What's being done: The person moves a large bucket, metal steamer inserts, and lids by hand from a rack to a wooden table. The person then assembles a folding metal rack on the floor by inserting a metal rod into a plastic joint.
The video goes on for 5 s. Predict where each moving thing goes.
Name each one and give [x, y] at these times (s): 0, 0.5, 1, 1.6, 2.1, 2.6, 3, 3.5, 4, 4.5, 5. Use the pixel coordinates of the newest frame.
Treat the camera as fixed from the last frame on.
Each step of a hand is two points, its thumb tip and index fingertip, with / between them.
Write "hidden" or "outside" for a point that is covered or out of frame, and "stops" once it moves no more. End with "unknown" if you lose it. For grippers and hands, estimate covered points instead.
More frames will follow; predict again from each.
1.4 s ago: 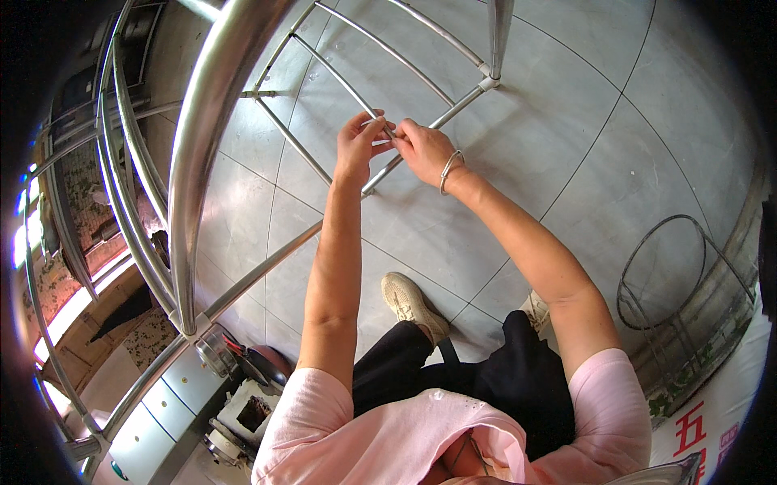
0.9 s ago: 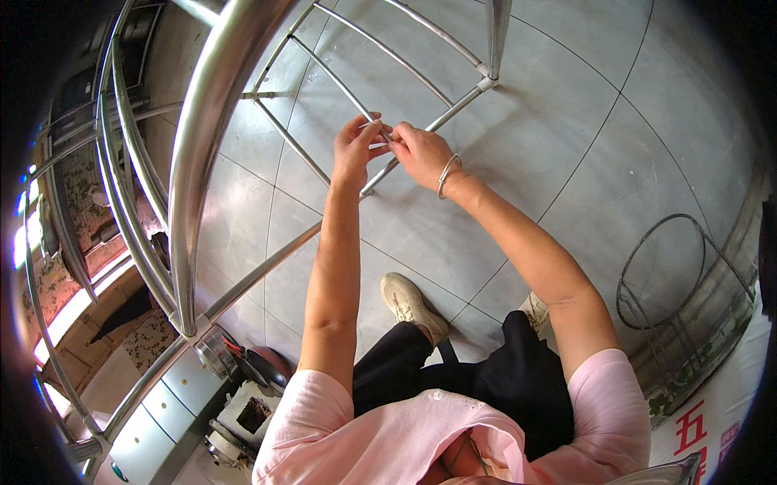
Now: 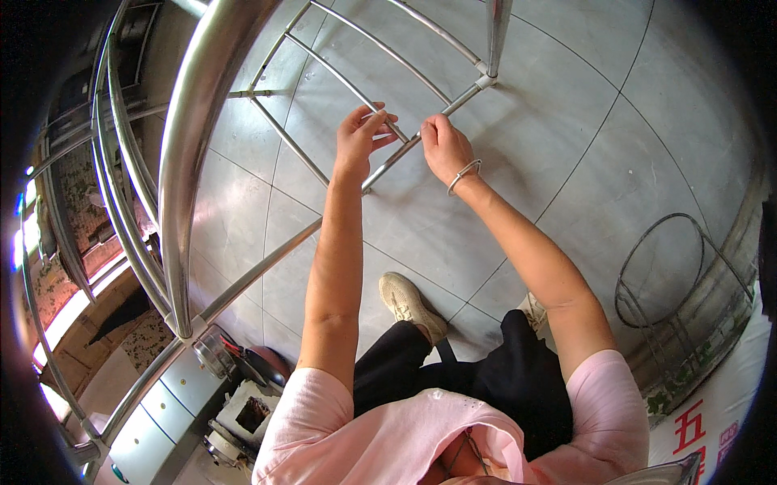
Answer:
folding metal rack: [288, 107] [287, 106] [289, 106] [291, 104] [292, 104] [287, 107] [291, 110] [192, 214] [192, 214] [178, 142] [205, 11]
left hand: [381, 112]/[385, 106] [386, 111]/[388, 106] [390, 109]/[389, 106] [406, 120]/[405, 124] [410, 126]/[407, 134] [407, 128]/[404, 136] [401, 127]/[401, 134] [386, 225]/[387, 216] [337, 217]/[335, 215] [358, 194]/[361, 179] [404, 93]/[401, 91]
right hand: [422, 126]/[427, 126] [408, 139]/[416, 133] [408, 135]/[411, 133] [412, 127]/[407, 132] [415, 124]/[404, 134] [411, 125]/[401, 135] [415, 124]/[407, 138] [444, 105]/[444, 115] [541, 45]/[535, 49] [507, 84]/[503, 88] [444, 409]/[444, 392]

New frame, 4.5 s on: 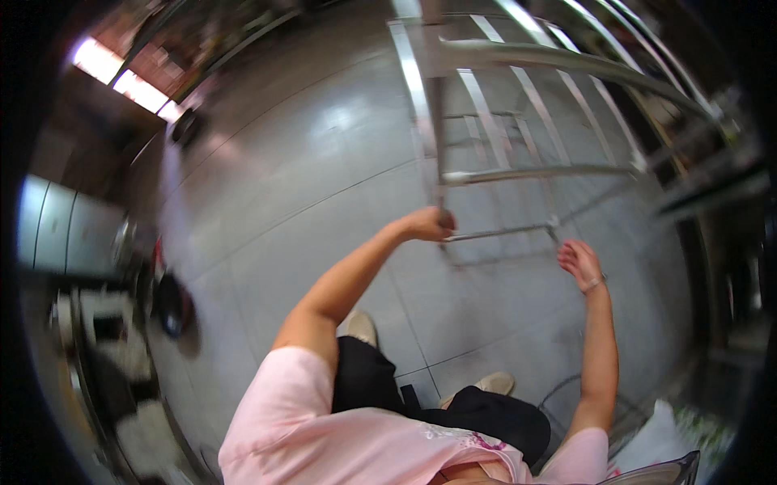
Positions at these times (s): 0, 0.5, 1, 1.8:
folding metal rack: [528, 127] [533, 86] [530, 89] [532, 68]
left hand: [449, 235]/[453, 229] [520, 207]/[515, 205] [514, 218]/[514, 198] [502, 231]/[505, 233]
right hand: [572, 239]/[566, 241] [521, 361]/[518, 353] [495, 363]/[503, 361] [479, 363]/[480, 364]

